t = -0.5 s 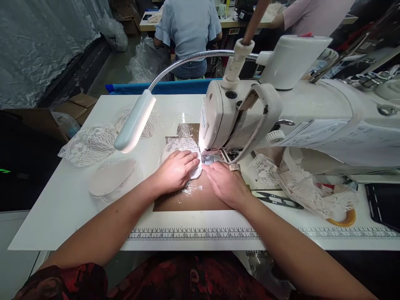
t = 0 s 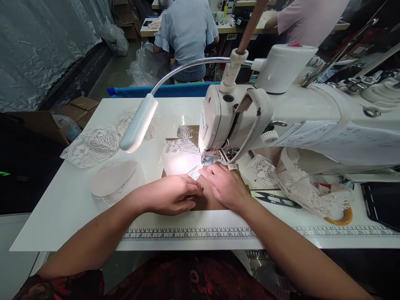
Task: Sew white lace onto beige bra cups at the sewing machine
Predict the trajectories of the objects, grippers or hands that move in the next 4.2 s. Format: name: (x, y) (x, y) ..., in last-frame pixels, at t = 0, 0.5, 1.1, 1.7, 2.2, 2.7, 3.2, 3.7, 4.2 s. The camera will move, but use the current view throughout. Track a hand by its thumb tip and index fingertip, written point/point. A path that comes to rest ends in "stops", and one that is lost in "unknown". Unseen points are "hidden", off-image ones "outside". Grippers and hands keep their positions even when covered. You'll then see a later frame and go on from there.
left hand: (195, 204)/(203, 204) (195, 182)/(202, 174) (197, 180)/(201, 175) (196, 180)/(195, 179) (196, 174)/(188, 180) (199, 176)/(198, 177) (199, 181)/(202, 179) (200, 176)/(205, 172) (197, 180)/(203, 174)
right hand: (209, 179)/(200, 173) (215, 181)/(202, 175) (214, 177)/(203, 170) (215, 180)/(203, 176) (213, 181)/(204, 181) (213, 180)/(204, 180) (214, 179)/(203, 175) (214, 176)/(203, 168) (212, 176)/(203, 172)

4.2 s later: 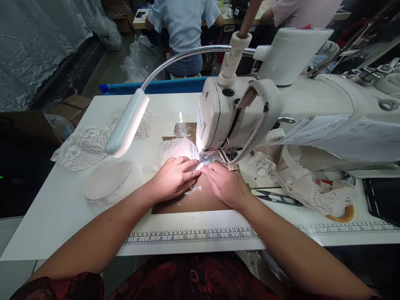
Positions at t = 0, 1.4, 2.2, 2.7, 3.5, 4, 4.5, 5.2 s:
beige bra cup with white lace: (181, 157) (180, 158) (178, 149) (167, 147) (161, 143) stops
beige bra cup with white lace: (108, 180) (108, 180) (108, 180) (108, 180) (187, 202) (193, 198) (195, 193) (195, 189)
left hand: (196, 180)/(201, 173) (198, 181)/(202, 174) (196, 172)/(197, 158) (183, 162)/(181, 144) (186, 201)/(190, 172) (196, 189)/(192, 184) (193, 172)/(188, 169) (198, 183)/(201, 168)
right hand: (211, 176)/(201, 172) (211, 177)/(203, 173) (212, 175)/(200, 168) (210, 175)/(201, 170) (211, 182)/(207, 185) (207, 190)/(213, 197) (206, 184)/(211, 189) (207, 177)/(204, 170)

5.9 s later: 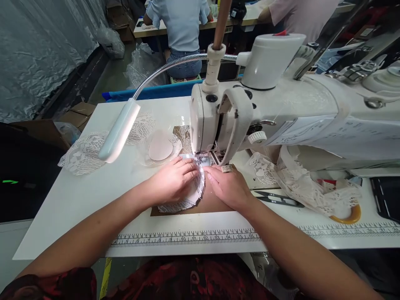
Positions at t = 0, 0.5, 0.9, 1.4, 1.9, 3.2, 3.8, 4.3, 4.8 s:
beige bra cup with white lace: (184, 186) (181, 189) (180, 183) (180, 182) (181, 178) (178, 166) (179, 167) (179, 166) (178, 164)
left hand: (191, 185)/(200, 174) (194, 190)/(201, 178) (192, 182)/(198, 171) (195, 184)/(203, 174) (194, 178)/(201, 170) (193, 185)/(199, 173) (192, 181)/(199, 171) (194, 178)/(198, 165) (193, 177)/(199, 171)
right hand: (211, 173)/(203, 172) (210, 181)/(201, 178) (212, 177)/(198, 171) (211, 172)/(201, 169) (208, 174)/(200, 169) (209, 173)/(200, 170) (209, 176)/(200, 170) (211, 180)/(200, 175) (209, 183)/(199, 179)

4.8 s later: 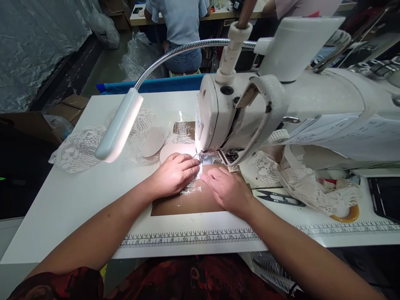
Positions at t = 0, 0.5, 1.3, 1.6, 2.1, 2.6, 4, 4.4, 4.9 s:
beige bra cup with white lace: (179, 162) (178, 156) (174, 171) (175, 174) (175, 173) (175, 172) (169, 156) (164, 164) (185, 195)
black thread snips: (281, 199) (281, 199) (281, 199) (281, 199) (281, 199) (281, 199) (281, 199) (268, 195) (271, 195)
left hand: (195, 176)/(202, 169) (195, 170)/(200, 165) (192, 180)/(191, 173) (198, 181)/(201, 170) (198, 183)/(202, 168) (199, 180)/(201, 173) (190, 165)/(188, 152) (179, 168)/(182, 170) (191, 192)/(189, 160)
right hand: (212, 182)/(201, 178) (214, 175)/(201, 169) (214, 177)/(205, 172) (209, 184)/(203, 180) (207, 188)/(204, 185) (208, 188)/(207, 188) (217, 187)/(209, 177) (285, 205)/(266, 189) (280, 205)/(267, 191)

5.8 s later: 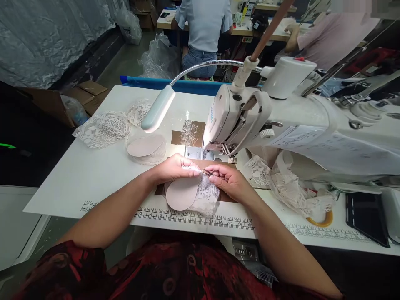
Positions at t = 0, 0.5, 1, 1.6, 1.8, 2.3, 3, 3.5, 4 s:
beige bra cup with white lace: (183, 192) (183, 194) (185, 198) (189, 198) (190, 195) (194, 193) (192, 197) stops
left hand: (200, 174)/(201, 174) (200, 178)/(202, 178) (200, 181)/(194, 185) (191, 187)/(195, 183) (182, 177)/(189, 172) (189, 171)/(191, 159) (201, 180)/(201, 181) (200, 178)/(196, 182) (204, 184)/(205, 179)
right hand: (209, 177)/(203, 170) (207, 176)/(202, 174) (204, 181)/(199, 178) (203, 181)/(201, 179) (205, 184)/(207, 186) (203, 178)/(204, 181) (208, 179)/(202, 176) (207, 176)/(203, 174) (205, 181)/(201, 169)

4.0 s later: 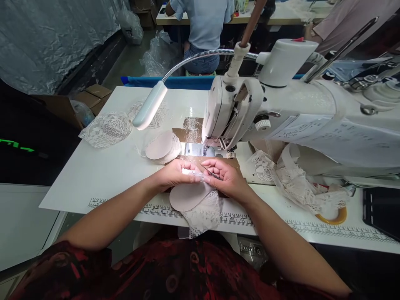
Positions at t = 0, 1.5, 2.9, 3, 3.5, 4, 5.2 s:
beige bra cup with white lace: (160, 145) (160, 145) (168, 183) (168, 182) (174, 184) (174, 184) (163, 183)
beige bra cup with white lace: (190, 194) (187, 193) (211, 205) stops
black thread snips: (211, 173) (200, 173) (200, 165) (201, 164) (198, 166) stops
left hand: (202, 180)/(205, 176) (203, 180)/(200, 183) (184, 172)/(190, 154) (190, 174)/(193, 162) (192, 172)/(195, 173) (193, 173)/(190, 176) (175, 168)/(177, 167)
right hand: (204, 177)/(201, 165) (199, 175)/(199, 176) (192, 169)/(193, 174) (193, 169)/(192, 172) (198, 169)/(193, 164) (194, 169)/(194, 171) (191, 170)/(190, 176)

